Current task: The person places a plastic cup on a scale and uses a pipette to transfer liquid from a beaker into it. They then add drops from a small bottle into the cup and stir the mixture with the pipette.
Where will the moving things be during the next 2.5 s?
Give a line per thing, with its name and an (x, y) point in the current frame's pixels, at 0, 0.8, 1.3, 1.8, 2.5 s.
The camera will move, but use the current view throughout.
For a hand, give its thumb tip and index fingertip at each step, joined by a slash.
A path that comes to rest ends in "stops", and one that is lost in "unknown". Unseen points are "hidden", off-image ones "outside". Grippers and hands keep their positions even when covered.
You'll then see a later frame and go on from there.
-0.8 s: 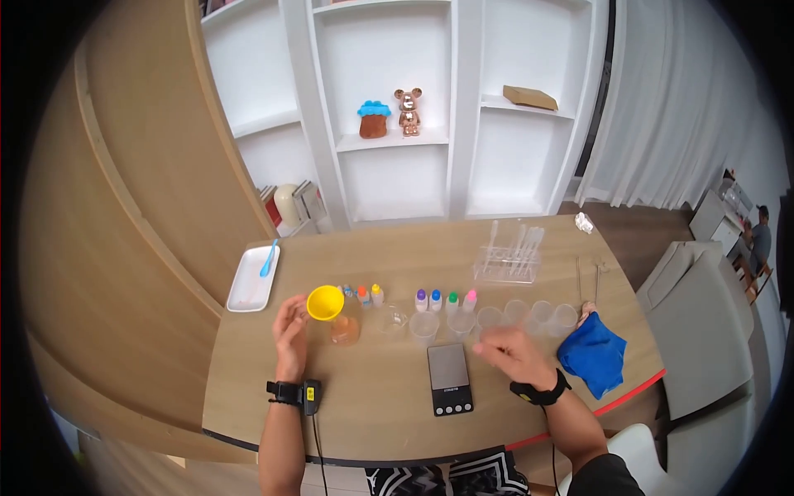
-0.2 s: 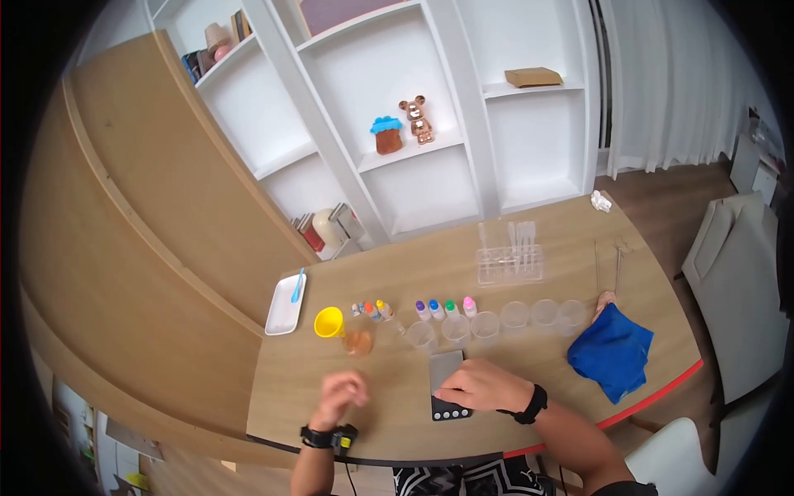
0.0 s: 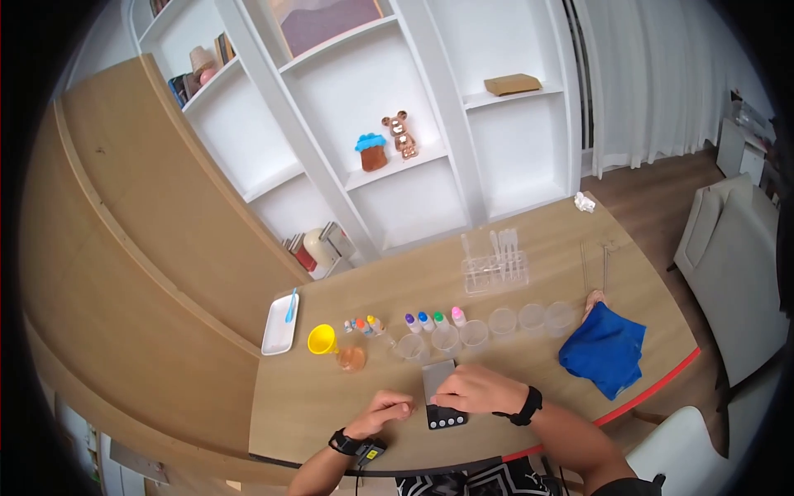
left hand: (406, 406)/(396, 417) (378, 398)/(378, 406) (375, 397)/(375, 405) (371, 392)/(373, 404) (367, 389)/(373, 405)

